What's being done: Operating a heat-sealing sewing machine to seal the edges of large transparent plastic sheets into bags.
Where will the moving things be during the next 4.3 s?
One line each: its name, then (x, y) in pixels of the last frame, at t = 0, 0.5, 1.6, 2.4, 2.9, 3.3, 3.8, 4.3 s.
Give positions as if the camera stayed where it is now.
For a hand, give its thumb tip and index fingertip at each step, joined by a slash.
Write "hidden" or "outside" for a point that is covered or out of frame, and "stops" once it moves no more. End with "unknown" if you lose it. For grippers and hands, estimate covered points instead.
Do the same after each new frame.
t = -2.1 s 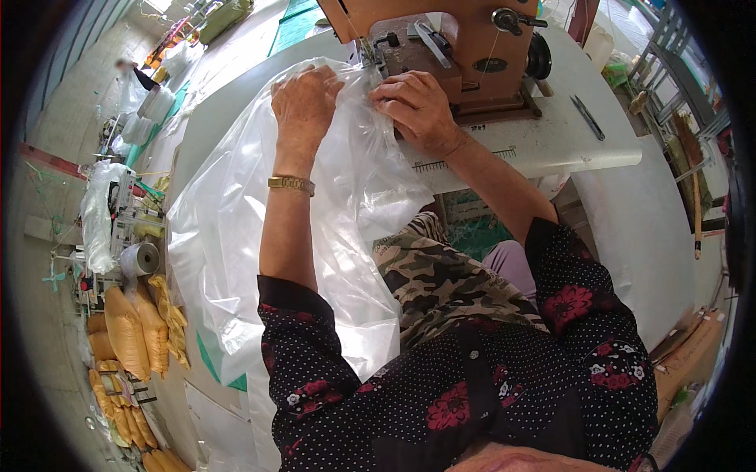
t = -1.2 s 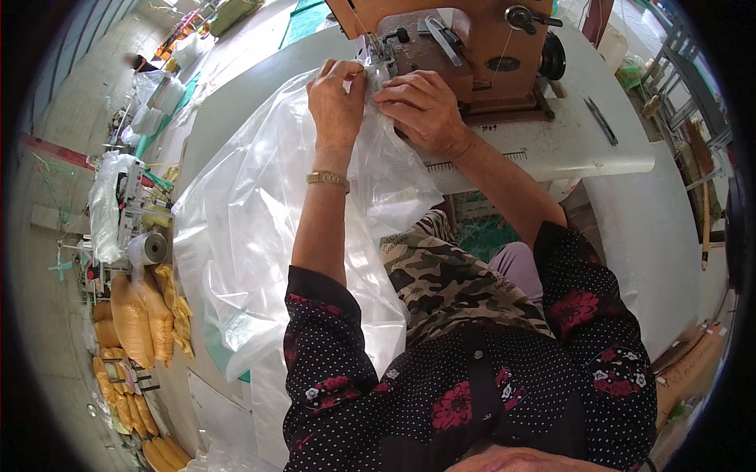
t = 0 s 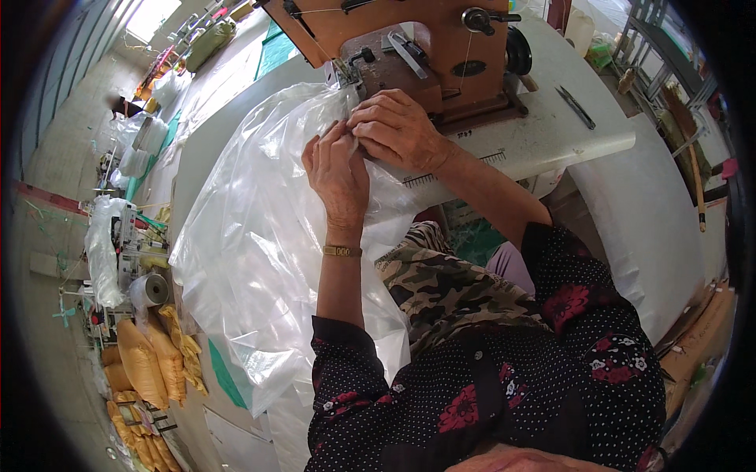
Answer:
large transparent plastic sheet: (278, 242) (271, 248) (271, 257) (278, 265) (285, 252) (288, 253) stops
black sewing machine handwheel: (519, 52) (519, 52) (519, 52) (508, 49) (510, 50) (509, 66) (513, 66) (507, 65)
right hand: (363, 143)/(360, 132) (367, 133)/(361, 123) (437, 140)/(434, 128) (515, 25)/(523, 31) (498, 29)/(513, 36) (502, 26)/(518, 30) (505, 22)/(516, 33) (491, 28)/(492, 33)

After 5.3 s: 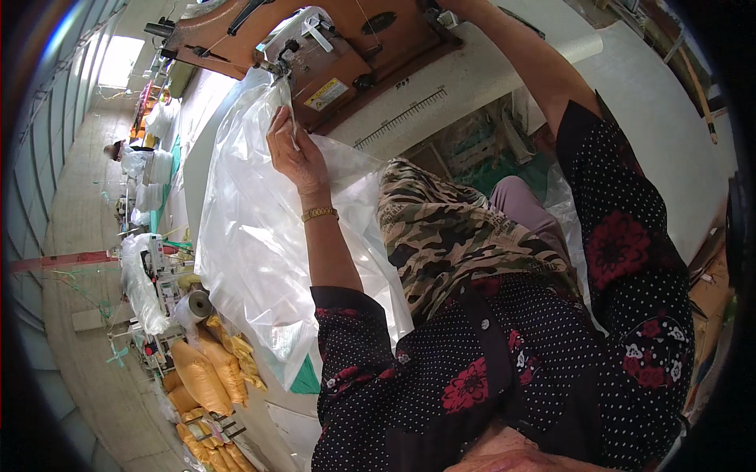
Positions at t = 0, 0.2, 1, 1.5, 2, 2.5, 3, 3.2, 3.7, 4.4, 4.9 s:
large transparent plastic sheet: (275, 224) (275, 230) (278, 223) (277, 228) (277, 234) (278, 232) (271, 244) (272, 244) (270, 245) (271, 242) (276, 252)
black sewing machine handwheel: (432, 6) (429, 10) hidden hidden hidden hidden outside stops
left hand: (294, 125)/(294, 118) (290, 132)/(289, 128) (294, 124)/(293, 121) (288, 129)/(286, 126) (286, 126)/(286, 125) (291, 125)/(290, 121) (295, 125)/(295, 122) (298, 122)/(297, 116) (304, 118)/(301, 113) (293, 120)/(289, 116) (307, 109)/(307, 116)
right hand: outside outside outside outside outside outside outside outside (154, 36)/(166, 26) (331, 114)/(335, 106) (336, 114)/(347, 110)

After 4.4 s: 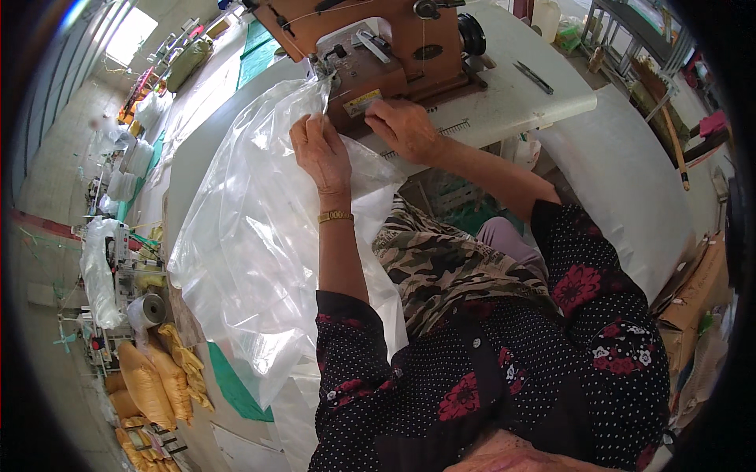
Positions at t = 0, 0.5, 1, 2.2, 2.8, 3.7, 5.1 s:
left hand: (325, 119)/(324, 114) (342, 112)/(340, 119) (347, 126)/(343, 126) (357, 130)/(352, 126) (352, 130)/(349, 127) (341, 132)/(336, 132) (340, 138)/(339, 131)
right hand: (365, 122)/(370, 116) (365, 125)/(373, 124) (365, 120)/(354, 105) (260, 9)/(260, 0) (342, 100)/(362, 97) (347, 110)/(345, 113) (344, 114)/(329, 98)

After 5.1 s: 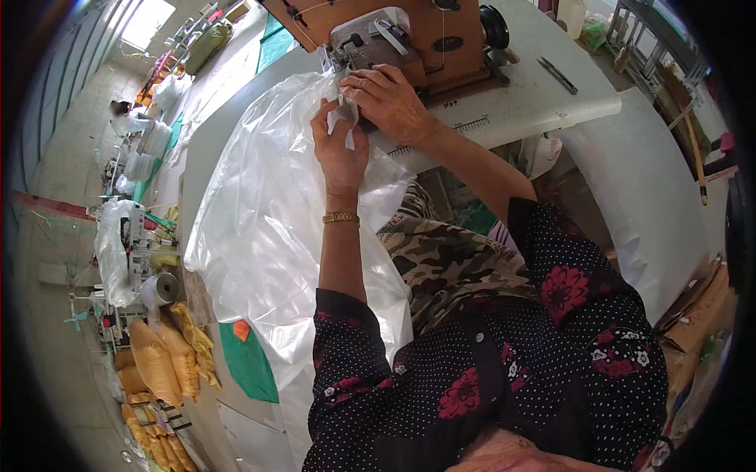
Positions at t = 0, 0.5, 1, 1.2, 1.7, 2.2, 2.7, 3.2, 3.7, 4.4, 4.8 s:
large transparent plastic sheet: (286, 224) (286, 218) (288, 217) (282, 212) (271, 210) (279, 210) (281, 213) (277, 209) (274, 216) (286, 222) (285, 223)
left hand: (356, 130)/(356, 122) (354, 132)/(356, 126) (353, 128)/(353, 123) (350, 121)/(349, 115) (319, 70)/(317, 74) (322, 73)/(319, 82) stops
right hand: (361, 105)/(346, 90) (358, 108)/(343, 91) (358, 106)/(343, 90) (360, 108)/(347, 92) (356, 119)/(344, 108) (356, 117)/(345, 109) (354, 123)/(345, 113) (356, 120)/(348, 113) (365, 116)/(347, 107) outside (521, 6)/(524, 10)

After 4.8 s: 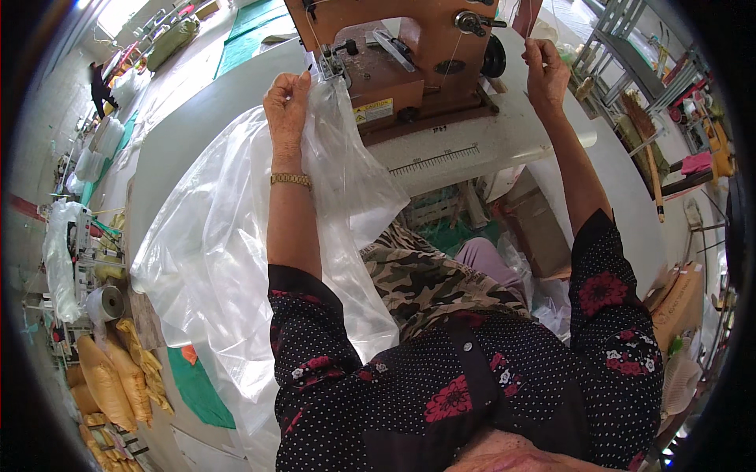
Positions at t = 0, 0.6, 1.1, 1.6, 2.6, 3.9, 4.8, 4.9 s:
large transparent plastic sheet: (254, 242) (252, 229) (251, 231) (251, 230) (253, 231) (265, 231) (256, 211) (256, 210)
black sewing machine handwheel: (494, 57) (495, 58) (485, 60) (489, 59) (478, 61) (463, 53) (470, 59) (470, 58)
left hand: (308, 73)/(302, 91) (307, 72)/(304, 88) (296, 79)/(297, 91) (302, 76)/(299, 89) (297, 77)/(295, 92) (323, 117)/(315, 98) (317, 132)/(318, 105) (317, 134)/(319, 106)
right hand: (529, 40)/(528, 43) (488, 32)/(497, 39) (485, 46)/(485, 40) (488, 46)/(491, 38) (485, 65)/(488, 38) (473, 42)/(473, 43) (475, 46)/(478, 57) (476, 47)/(479, 57)

